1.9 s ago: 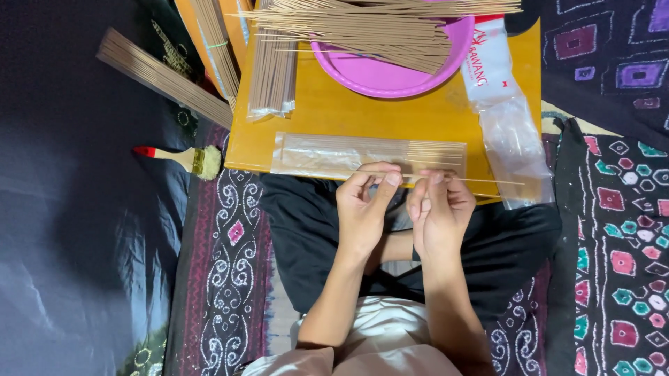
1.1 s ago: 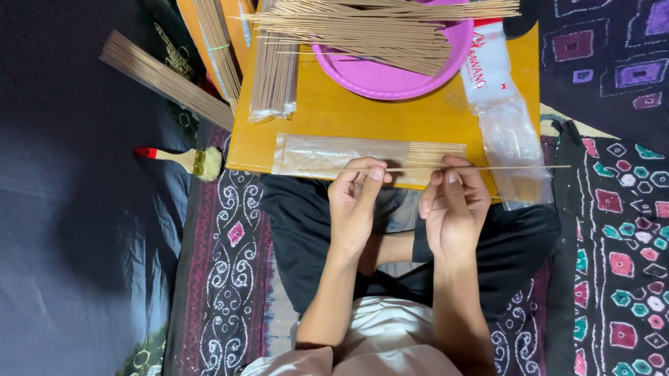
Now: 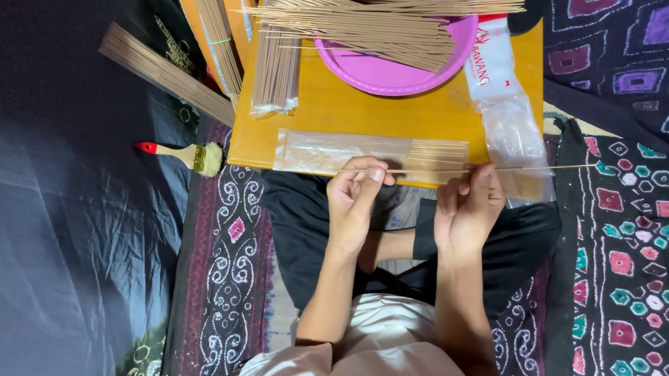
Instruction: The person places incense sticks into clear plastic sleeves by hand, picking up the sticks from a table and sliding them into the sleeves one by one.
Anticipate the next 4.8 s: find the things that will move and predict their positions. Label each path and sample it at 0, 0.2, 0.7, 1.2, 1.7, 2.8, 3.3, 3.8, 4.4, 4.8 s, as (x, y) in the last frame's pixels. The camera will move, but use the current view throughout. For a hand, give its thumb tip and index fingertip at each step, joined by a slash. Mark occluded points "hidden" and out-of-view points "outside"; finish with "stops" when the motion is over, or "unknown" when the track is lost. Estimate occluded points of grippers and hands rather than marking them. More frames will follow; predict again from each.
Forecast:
thin incense stick: (460, 170) (461, 164) (448, 176) (427, 161) (418, 175) (568, 195) (558, 199) (557, 199) (514, 183) (497, 181)
clear plastic sleeve partly filled with incense sticks: (371, 155) (371, 155) (371, 155) (371, 155) (371, 155) (369, 158) (345, 155) stops
left hand: (381, 171)/(386, 166) (371, 168)/(376, 159) (390, 170)/(392, 165) (344, 158)/(348, 150) (423, 178)/(425, 169) (363, 184)/(366, 172) (341, 177)/(340, 168) (354, 161)/(354, 153) (357, 153)/(360, 150) (357, 157)/(367, 155)
right hand: (495, 169)/(470, 169) (500, 163)/(485, 160) (450, 172)/(441, 175) (516, 164)/(498, 163) (461, 171)/(443, 169) (581, 190)/(558, 191) (558, 191)/(538, 197) (550, 189)/(532, 191) (482, 170)/(472, 179) (471, 168)/(460, 173)

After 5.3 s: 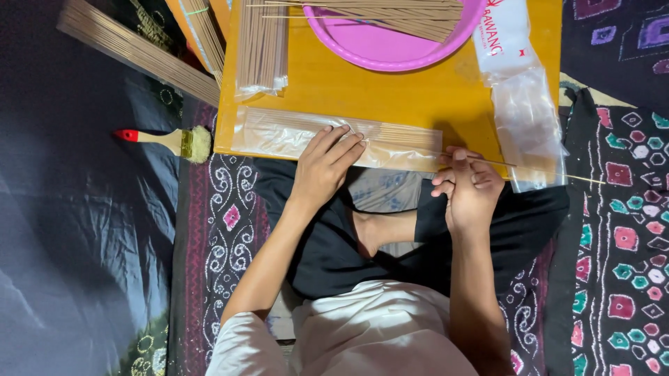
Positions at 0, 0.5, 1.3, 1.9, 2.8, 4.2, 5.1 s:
thin incense stick: (489, 161) (481, 154) (447, 152) (406, 145) (384, 144) (369, 142) (343, 140)
right hand: (461, 150)/(451, 154) (523, 152)/(498, 153) (516, 159)/(491, 157) (513, 158)/(501, 142) (474, 167)/(480, 160) (458, 170)/(466, 152) (418, 183)/(438, 154)

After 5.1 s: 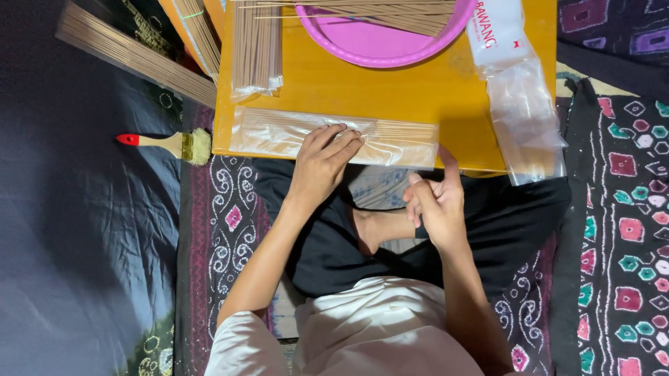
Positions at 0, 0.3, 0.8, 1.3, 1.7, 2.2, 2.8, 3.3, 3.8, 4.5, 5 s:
clear plastic sleeve partly filled with incense sticks: (334, 137) (335, 137) (335, 137) (335, 136) (356, 141) (370, 144) (373, 143) (368, 140) (372, 138) (368, 137) (367, 140)
left hand: (354, 146)/(363, 140) (353, 146)/(364, 140) (353, 146)/(364, 141) (355, 146)/(364, 141) (375, 151)/(384, 145) (386, 156)/(396, 147) (271, 149)/(279, 129) (305, 151)/(298, 144) (291, 157)/(289, 135) (367, 149)/(351, 113) (353, 139)/(333, 110)
right hand: (417, 177)/(437, 147) (417, 178)/(430, 152) (414, 172)/(434, 145) (414, 171)/(435, 143) (474, 152)/(469, 151) (424, 112)/(415, 95) (417, 114)/(406, 101) (410, 114)/(399, 100) (400, 118)/(390, 105) (398, 122)/(381, 105) (418, 119)/(407, 105)

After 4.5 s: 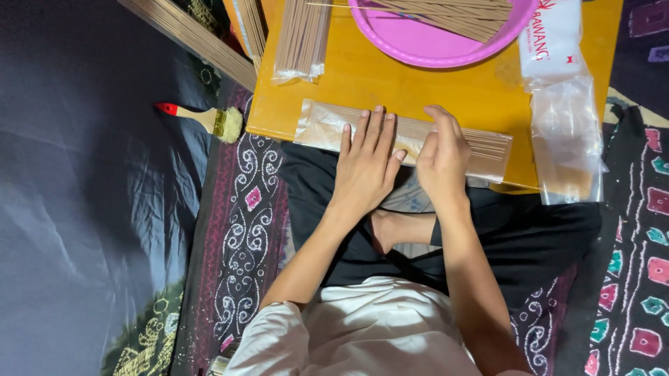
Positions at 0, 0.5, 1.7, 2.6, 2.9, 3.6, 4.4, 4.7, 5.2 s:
clear plastic sleeve partly filled with incense sticks: (402, 140) (405, 142) (398, 143) (398, 141) (403, 139) (411, 123) (429, 125) stops
left hand: (403, 150)/(392, 113) (390, 140)/(373, 108) (385, 141)/(377, 109) (384, 140)/(376, 106) (367, 143)/(349, 104) (370, 121)/(346, 83) (420, 14)/(431, 13) outside (432, 29)/(434, 6)
right hand: (439, 127)/(425, 109) (459, 127)/(451, 111) (536, 147)/(531, 122) (458, 124)/(459, 98) (453, 124)/(454, 103) (463, 84)/(458, 70) (465, 21)/(454, 21) outside (490, 92)/(470, 78)

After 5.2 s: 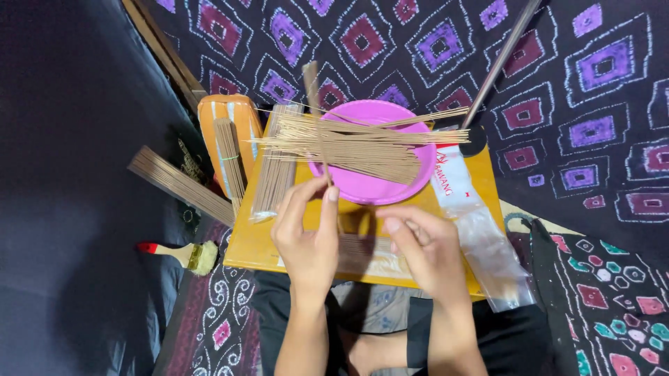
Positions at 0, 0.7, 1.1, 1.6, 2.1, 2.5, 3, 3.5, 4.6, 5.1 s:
thin incense stick: (325, 162) (363, 262) (358, 266) (356, 266) (367, 265) (376, 265) (384, 264) (399, 261) (423, 266) (432, 264)
left hand: (334, 189)/(331, 177) (369, 268)/(364, 257) (389, 270)/(391, 264) (384, 271)/(385, 264) (376, 266)/(379, 266) (376, 265)/(380, 265) (374, 263)/(377, 261) (368, 261)/(372, 257) (365, 258)/(371, 259) (355, 256)/(363, 255)
right hand: (391, 223)/(376, 214) (404, 275)/(399, 262) (398, 272)/(394, 261) (395, 271)/(391, 260) (408, 267)/(396, 260) (403, 266)/(397, 252) (416, 262)/(406, 258) (401, 264)/(397, 252) (414, 265)/(404, 258) (420, 261)/(407, 256)

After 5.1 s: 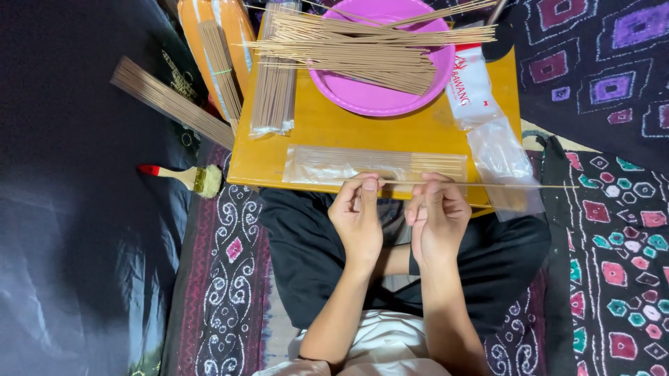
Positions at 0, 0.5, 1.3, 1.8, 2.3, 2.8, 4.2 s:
thin incense stick: (455, 184) (475, 191) (472, 184) (458, 179) (519, 187) (532, 194) (546, 205)
clear plastic sleeve partly filled with incense sticks: (375, 169) (375, 169) (375, 169) (375, 169) (375, 171) (348, 170) (348, 168)
left hand: (372, 178)/(379, 177) (375, 178)/(382, 180) (375, 179)/(383, 177) (346, 170)/(353, 168) (391, 189)/(391, 182) (353, 193)/(350, 185) (420, 182)/(417, 178)
right hand: (440, 182)/(426, 178) (441, 186)/(426, 186) (446, 183)/(430, 180) (476, 178)/(459, 177) (534, 185)/(517, 185) (538, 188)/(522, 191) (551, 198)/(538, 202)

